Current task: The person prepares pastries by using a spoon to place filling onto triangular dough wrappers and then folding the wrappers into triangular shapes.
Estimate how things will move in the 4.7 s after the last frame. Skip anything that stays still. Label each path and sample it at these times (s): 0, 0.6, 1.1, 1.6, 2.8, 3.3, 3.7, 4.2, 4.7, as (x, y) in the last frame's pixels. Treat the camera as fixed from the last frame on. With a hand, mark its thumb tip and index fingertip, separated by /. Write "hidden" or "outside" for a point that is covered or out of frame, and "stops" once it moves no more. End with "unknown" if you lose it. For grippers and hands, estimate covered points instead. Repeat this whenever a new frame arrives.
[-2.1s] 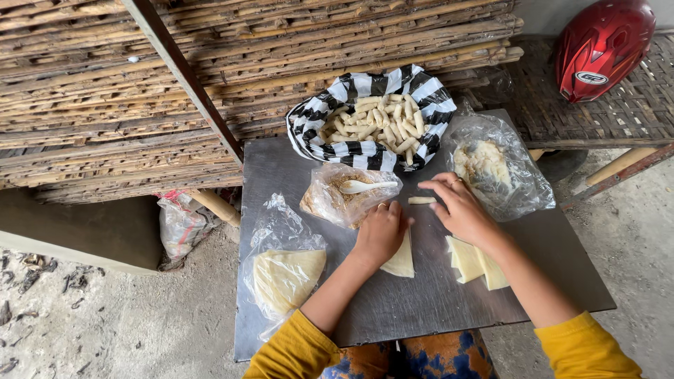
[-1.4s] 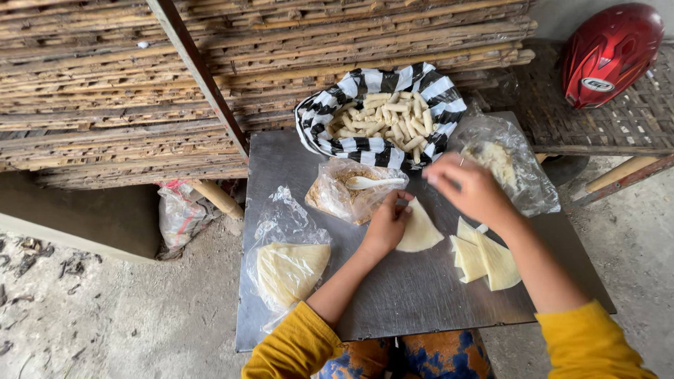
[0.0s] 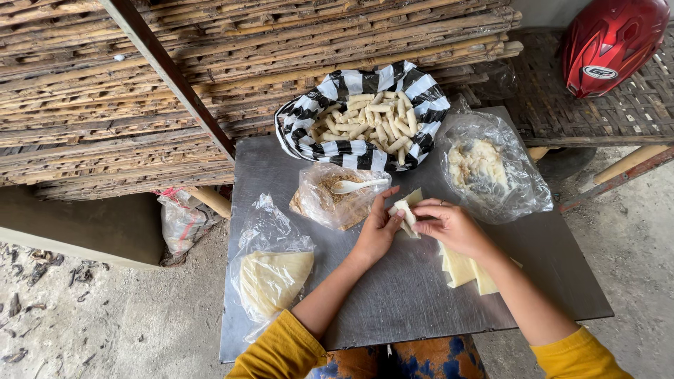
triangular dough wrapper: (406, 216) (411, 221) (427, 199) (419, 192) (416, 214) (416, 213) (414, 216) (424, 219) (421, 224)
triangular dough wrapper: (412, 200) (410, 204) (411, 221) (407, 268) stops
left hand: (403, 211)/(399, 188) (404, 212)/(402, 188) (402, 211)/(411, 207) (399, 204)/(411, 205) (412, 221)/(398, 208) (403, 220)/(392, 217) (406, 222)/(392, 210) (411, 229)/(398, 213) (412, 226)/(400, 214)
right hand: (415, 227)/(410, 214) (417, 217)/(417, 215) (432, 199)/(431, 196) (430, 207)/(432, 200) (426, 199)/(429, 184) (427, 193)/(430, 182) (427, 232)/(429, 219) (432, 207)/(437, 203) (418, 204)/(420, 200)

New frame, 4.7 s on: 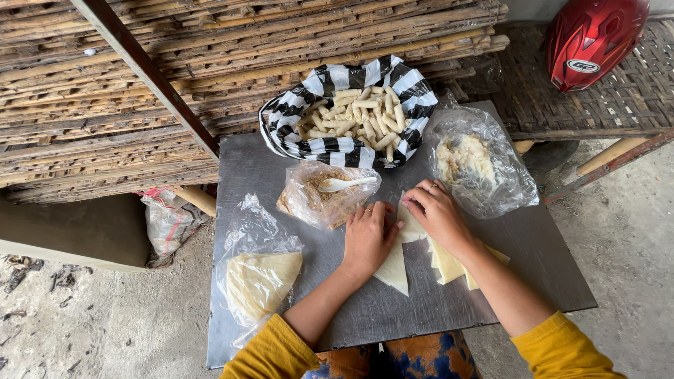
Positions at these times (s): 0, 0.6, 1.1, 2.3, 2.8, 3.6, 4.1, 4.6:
left hand: (400, 224)/(389, 212) (395, 224)/(391, 213) (402, 231)/(401, 219) stops
right hand: (406, 202)/(408, 198) (418, 222)/(411, 199) (425, 230)/(411, 208) (495, 168)/(479, 155) (501, 183)/(467, 167) (493, 183)/(465, 170) (472, 181)/(452, 178) (441, 206)/(411, 200)

